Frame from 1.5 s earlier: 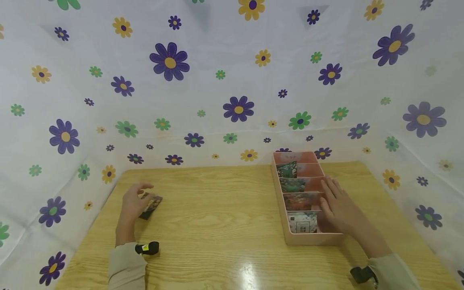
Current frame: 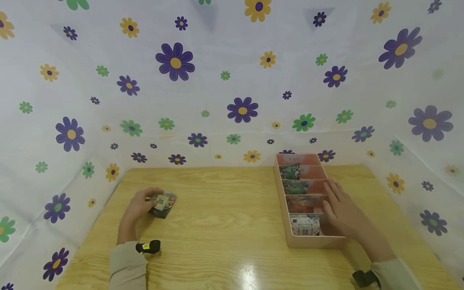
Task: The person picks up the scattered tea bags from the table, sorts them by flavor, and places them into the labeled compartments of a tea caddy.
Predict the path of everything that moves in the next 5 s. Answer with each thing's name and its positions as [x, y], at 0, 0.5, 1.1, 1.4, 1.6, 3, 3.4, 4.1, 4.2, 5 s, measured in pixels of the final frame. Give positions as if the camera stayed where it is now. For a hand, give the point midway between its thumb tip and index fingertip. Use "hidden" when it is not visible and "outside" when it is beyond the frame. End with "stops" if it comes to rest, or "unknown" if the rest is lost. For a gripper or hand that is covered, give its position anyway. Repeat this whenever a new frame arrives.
dark tea bag packet with pale yellow label: [162, 204] [170, 198] [176, 192] [184, 189] [193, 187] [229, 179] [240, 168] [255, 158] [257, 158] [273, 151]
left hand: [164, 196] [171, 189] [177, 185] [184, 183] [192, 181] [229, 174] [239, 165] [253, 156] [254, 155] [268, 148]

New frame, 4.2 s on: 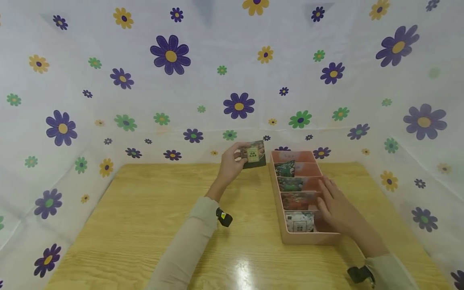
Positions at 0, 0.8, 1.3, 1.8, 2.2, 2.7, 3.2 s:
dark tea bag packet with pale yellow label: [253, 155] [269, 148] [277, 144] [283, 145] [285, 148] [286, 152] [283, 158]
left hand: [250, 152] [264, 145] [271, 141] [277, 142] [280, 145] [280, 149] [276, 151]

